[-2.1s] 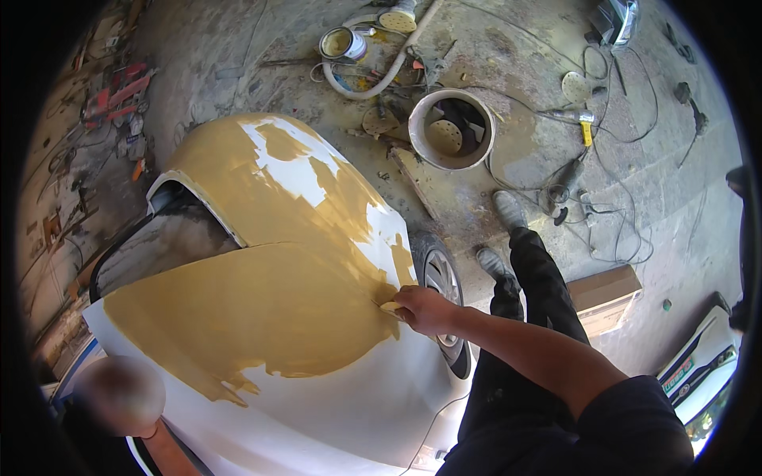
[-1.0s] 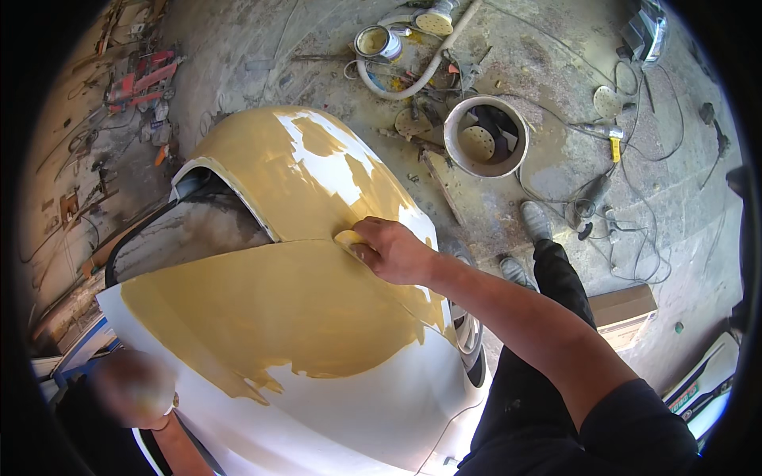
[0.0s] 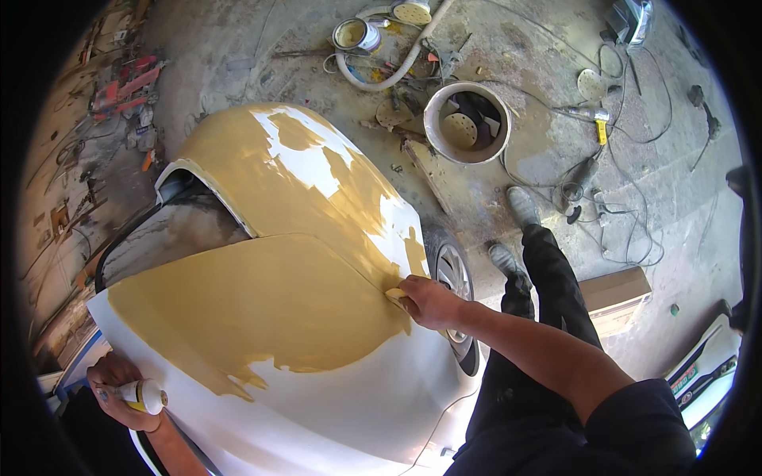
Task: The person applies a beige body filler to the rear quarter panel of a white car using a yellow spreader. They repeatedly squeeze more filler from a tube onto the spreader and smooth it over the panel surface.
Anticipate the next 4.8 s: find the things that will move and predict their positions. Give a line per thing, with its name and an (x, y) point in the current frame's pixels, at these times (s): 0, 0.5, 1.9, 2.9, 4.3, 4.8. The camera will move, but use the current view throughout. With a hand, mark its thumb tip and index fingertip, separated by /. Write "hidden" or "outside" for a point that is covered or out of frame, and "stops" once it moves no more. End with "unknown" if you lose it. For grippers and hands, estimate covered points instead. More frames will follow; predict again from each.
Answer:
yellow plastic spreader: (395, 295) (419, 313) (331, 234) (424, 310) (394, 270) (393, 282)
right hand: (403, 301)/(405, 296) (428, 315)/(426, 310) (340, 245)/(339, 236) (435, 312)/(428, 309) (412, 278)/(390, 269) (408, 287)/(387, 282)

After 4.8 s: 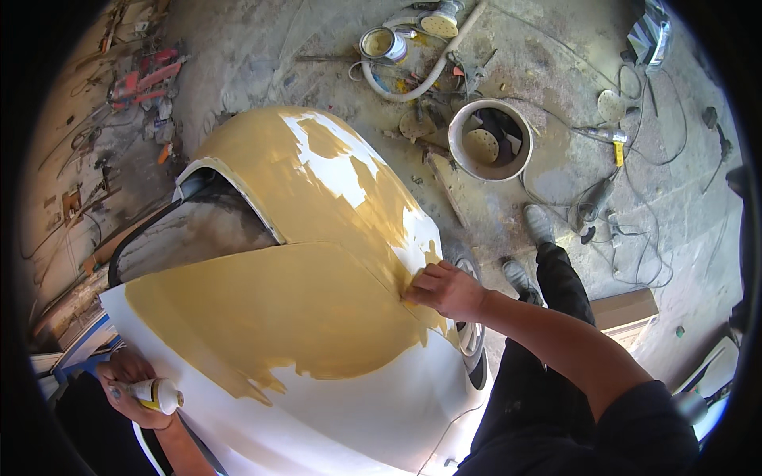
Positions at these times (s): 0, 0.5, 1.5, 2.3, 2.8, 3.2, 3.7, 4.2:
yellow plastic spreader: (413, 293) (364, 244) (421, 311) (363, 250) (317, 230) (304, 237) (340, 235) (380, 265)
right hand: (427, 299)/(408, 293) (374, 254)/(365, 238) (427, 312)/(420, 305) (369, 261)/(368, 253) (333, 238)/(322, 227) (320, 242)/(308, 232) (354, 241)/(346, 232) (388, 275)/(385, 267)

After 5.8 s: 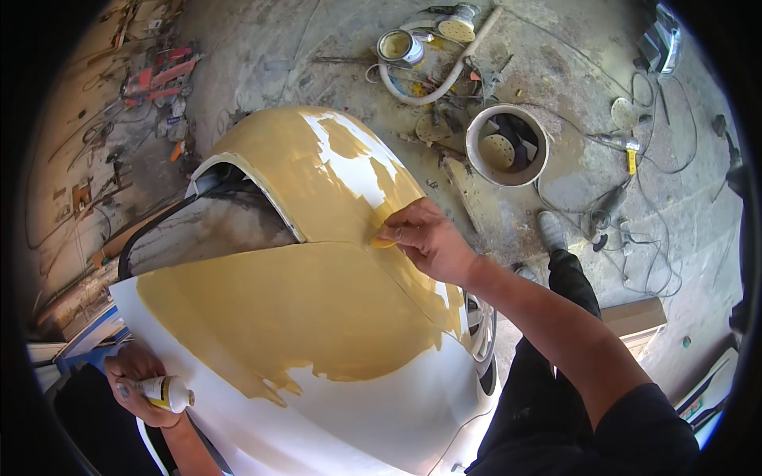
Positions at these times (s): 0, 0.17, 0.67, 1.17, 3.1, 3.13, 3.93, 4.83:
yellow plastic spreader: (382, 238) (377, 238) (426, 258) (444, 321) (415, 246) (413, 244) (354, 195) (345, 233)
white and yellow tube: (164, 392) (164, 391) (169, 392) (181, 397) (204, 432) (200, 426) (191, 419) (192, 421)
left hand: (123, 381)/(138, 374) (123, 381)/(137, 374) (131, 383)/(141, 368) (149, 370)/(165, 379) (170, 418)/(190, 415) (164, 410)/(184, 409) stops
right hand: (401, 246)/(382, 237) (399, 242)/(376, 235) (441, 268)/(425, 260) (442, 325)/(432, 296) (409, 240)/(407, 226) (405, 233)/(404, 221) (344, 176)/(348, 182) (359, 232)/(349, 220)

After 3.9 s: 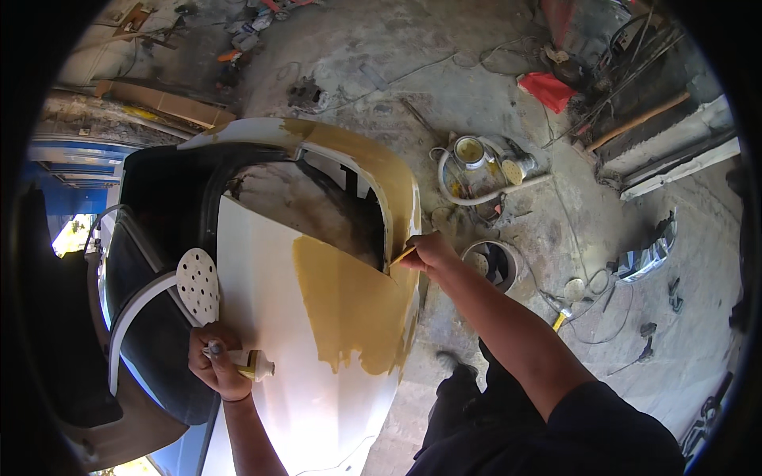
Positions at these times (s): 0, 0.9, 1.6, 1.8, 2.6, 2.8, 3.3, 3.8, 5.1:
yellow plastic spreader: (404, 255) (399, 280) (412, 300) (411, 292) (405, 293) (407, 310) (401, 341) (399, 368) (401, 293)
white and yellow tube: (248, 363) (245, 364) (246, 363) (244, 365) (245, 364) (246, 363) (240, 356) (235, 336) (241, 348)
left hand: (214, 343)/(225, 342) (212, 343)/(219, 344) (214, 343)/(219, 343) (212, 345)/(218, 347) (212, 345)/(220, 345) (214, 342)/(220, 345) (203, 332)/(216, 341) (198, 308)/(211, 317) (206, 320)/(217, 329)
right hand: (407, 241)/(404, 243) (408, 285)/(407, 275) (421, 303)/(418, 297) (419, 297)/(419, 287) (413, 297)/(411, 289) (412, 308)/(410, 300) (406, 339)/(407, 336) (404, 368)/(406, 366) (407, 289)/(404, 287)

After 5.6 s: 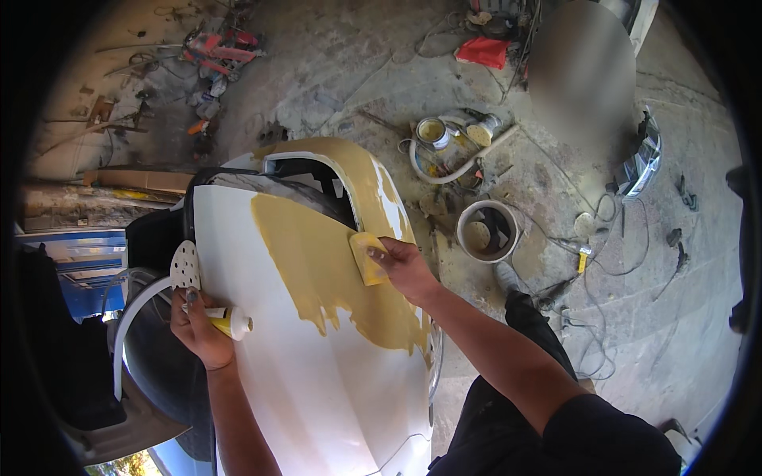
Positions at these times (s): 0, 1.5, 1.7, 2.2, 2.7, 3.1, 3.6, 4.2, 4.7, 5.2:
yellow plastic spreader: (369, 258) (350, 342) (411, 357) (425, 341) (427, 350) (419, 350) (420, 361) (423, 346) (414, 352) (415, 348)
white and yellow tube: (226, 320) (226, 304) (224, 303) (217, 300) (219, 300) (216, 307) (227, 298) stops
left hand: (189, 291)/(203, 304) (192, 272)/(205, 285) (187, 271)/(201, 282) (180, 270)/(196, 276) (181, 270)/(196, 274) (179, 280)/(191, 284) (188, 266)/(202, 274) (187, 270)/(200, 274) (188, 267)/(202, 277) (190, 264)/(204, 273)
right hand: (373, 248)/(368, 245) (363, 351)/(351, 338) (414, 361)/(411, 353) (424, 345)/(422, 341) (430, 348)/(428, 349) (419, 347)/(413, 350) (424, 359)/(423, 354) (424, 342)/(420, 343) (414, 351)/(411, 352) (417, 346)/(415, 348)

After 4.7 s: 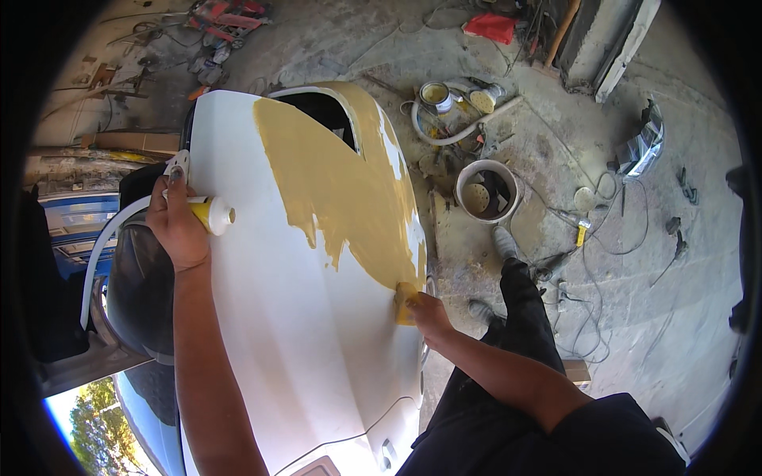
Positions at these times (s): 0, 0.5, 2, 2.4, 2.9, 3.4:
yellow plastic spreader: (406, 303) (408, 300) (421, 180) (339, 213) (320, 220) (472, 161)
white and yellow tube: (210, 213) (212, 209) (219, 227) (214, 230) (222, 223) (225, 240)
left hand: (174, 172)/(187, 186) (177, 170)/(189, 182) (190, 198)/(200, 214) (188, 197)/(201, 216) (199, 187)/(204, 205) (199, 210)/(205, 222)
right hand: (406, 302)/(403, 304) (409, 298)/(407, 300) (420, 168)/(401, 167) (336, 208)/(337, 213) (354, 230)/(316, 206) (472, 158)/(478, 163)

